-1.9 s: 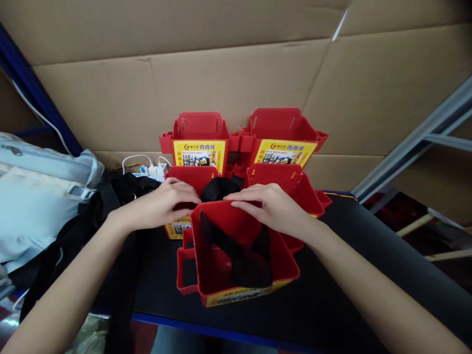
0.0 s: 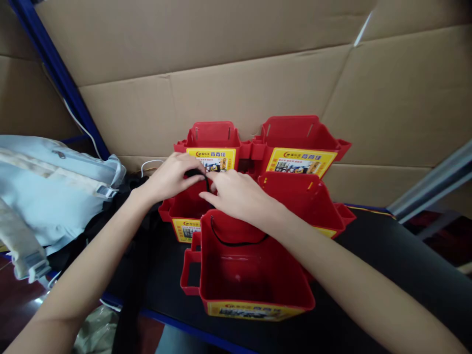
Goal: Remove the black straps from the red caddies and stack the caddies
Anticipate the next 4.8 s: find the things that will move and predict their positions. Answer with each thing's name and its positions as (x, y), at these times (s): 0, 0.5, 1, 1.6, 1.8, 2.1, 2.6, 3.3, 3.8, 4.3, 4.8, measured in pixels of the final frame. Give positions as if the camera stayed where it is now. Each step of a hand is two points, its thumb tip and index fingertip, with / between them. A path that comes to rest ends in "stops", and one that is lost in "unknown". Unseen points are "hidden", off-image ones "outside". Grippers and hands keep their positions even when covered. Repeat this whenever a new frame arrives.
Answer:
black strap with metal rings: (203, 177) (177, 196) (129, 161) (256, 173) (256, 154) (239, 169) (245, 177) (245, 159) (233, 136) (229, 158) (228, 168)
left hand: (199, 175)/(199, 172) (166, 154)/(169, 161) (63, 83)/(72, 93) (238, 152)/(233, 166) (251, 145)/(250, 169) (239, 161)/(230, 157) (252, 190)/(267, 186) (254, 165)/(248, 168) (224, 136)/(214, 141) (251, 158)/(247, 152) (217, 149)/(205, 146)
right hand: (207, 190)/(208, 180) (201, 205)/(197, 206) (210, 200)/(205, 201) (266, 163)/(263, 157) (268, 163)/(271, 156) (272, 178)/(260, 178) (257, 159)/(255, 158) (248, 149)/(239, 152) (255, 168)/(244, 166) (244, 181)/(241, 153) (249, 199)/(237, 176)

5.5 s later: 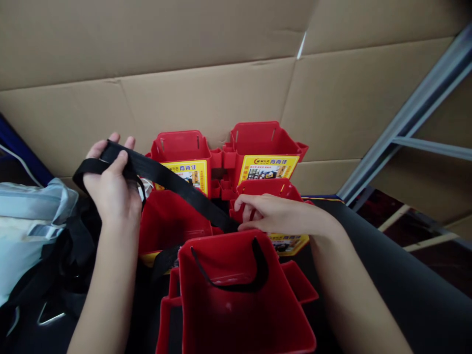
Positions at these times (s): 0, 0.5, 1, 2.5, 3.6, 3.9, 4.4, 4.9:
black strap with metal rings: (162, 177) (164, 172) (176, 166) (212, 195) (229, 219) (242, 208) (250, 190) (231, 195)
left hand: (132, 152)/(110, 144) (131, 153)/(121, 137) (187, 164)/(186, 138) (218, 212)/(238, 206) (196, 224)/(210, 212) (258, 207)/(252, 186) (264, 232)/(267, 232) (233, 186)/(225, 203)
right hand: (238, 225)/(238, 217) (233, 217)/(226, 211) (229, 198)/(219, 182) (225, 178)/(223, 164) (239, 163)/(222, 156) (238, 164)/(227, 167) (240, 169)/(233, 171) (233, 170)/(224, 170)

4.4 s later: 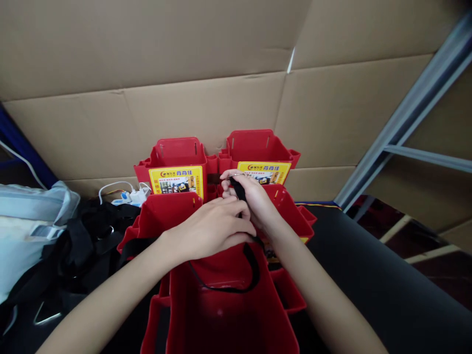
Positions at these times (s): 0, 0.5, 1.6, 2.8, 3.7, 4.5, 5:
black strap with metal rings: (240, 195) (223, 198) (214, 199) (182, 185) (212, 201) (210, 206) (213, 196)
left hand: (252, 234)/(256, 235) (225, 190)/(217, 206) (216, 190)/(212, 180) (114, 148)/(102, 147) (214, 191)/(212, 186) (213, 192)/(212, 193) (215, 195)/(217, 191)
right hand: (231, 174)/(225, 176) (224, 175)/(217, 175) (221, 185)/(206, 175) (213, 196)/(199, 189) (215, 189)/(211, 186) (214, 194)/(215, 188) (231, 181)/(232, 176)

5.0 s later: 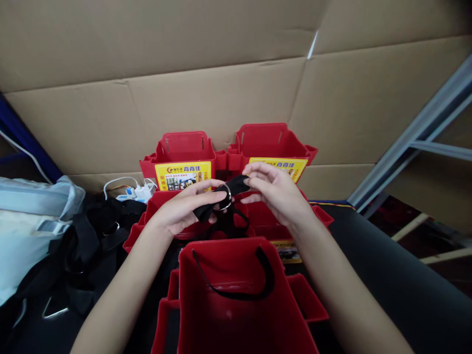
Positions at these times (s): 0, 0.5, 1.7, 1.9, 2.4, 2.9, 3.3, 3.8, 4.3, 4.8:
black strap with metal rings: (225, 195) (232, 196) (234, 185) (235, 185) (232, 190) (232, 193) (228, 191) (234, 182) (220, 192) (229, 190)
left hand: (228, 194)/(228, 190) (224, 197)/(223, 190) (233, 197)/(226, 190) (230, 193)/(225, 190) (230, 199)/(232, 200) (227, 194)/(223, 201) (221, 197)/(220, 200) (215, 195)/(212, 200) (222, 197)/(214, 204) (226, 201)/(221, 208)
right hand: (244, 179)/(245, 174) (223, 202)/(228, 190) (240, 178)/(247, 168) (239, 180)/(246, 168) (242, 178)/(245, 166) (241, 186)/(235, 182) (232, 191)/(224, 178) (266, 160)/(265, 146) (231, 186)/(235, 181) (235, 185)/(237, 179)

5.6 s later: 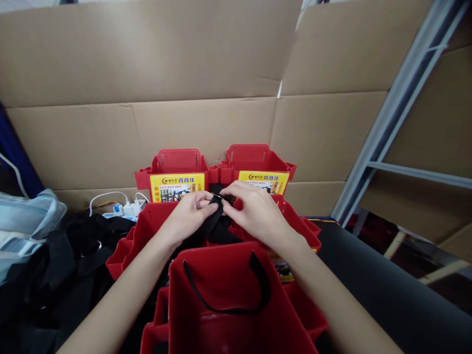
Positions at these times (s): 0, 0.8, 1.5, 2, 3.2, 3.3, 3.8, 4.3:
black strap with metal rings: (218, 211) (218, 201) (220, 208) (225, 203) (214, 214) (211, 214) (216, 214) (217, 208)
left hand: (223, 205)/(220, 206) (222, 208)/(222, 199) (218, 211)/(225, 200) (225, 217)/(224, 210) (191, 210)/(184, 211) (188, 208)/(181, 210) (220, 222)/(205, 223) (204, 209)/(201, 211)
right hand: (224, 199)/(219, 197) (219, 208)/(223, 219) (222, 219)/(207, 199) (227, 211)/(231, 205) (226, 227)/(224, 215) (221, 219)/(222, 217) (219, 217)/(216, 221) (233, 213)/(248, 218)

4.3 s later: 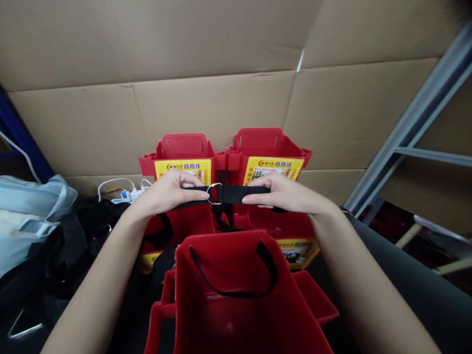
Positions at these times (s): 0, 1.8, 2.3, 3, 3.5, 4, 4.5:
black strap with metal rings: (225, 195) (224, 76) (201, 74) (209, 225) (194, 219) (191, 229) (183, 233)
left hand: (211, 196)/(208, 198) outside outside (228, 317)/(242, 323) (213, 330)/(227, 340) (231, 318)/(242, 325) (227, 332)/(247, 340)
right hand: (242, 200)/(258, 206) (215, 153)/(211, 156) (214, 165)/(210, 182) (237, 215)/(218, 190) (255, 207)/(260, 212) (250, 196)/(247, 195) (256, 225)/(244, 222)

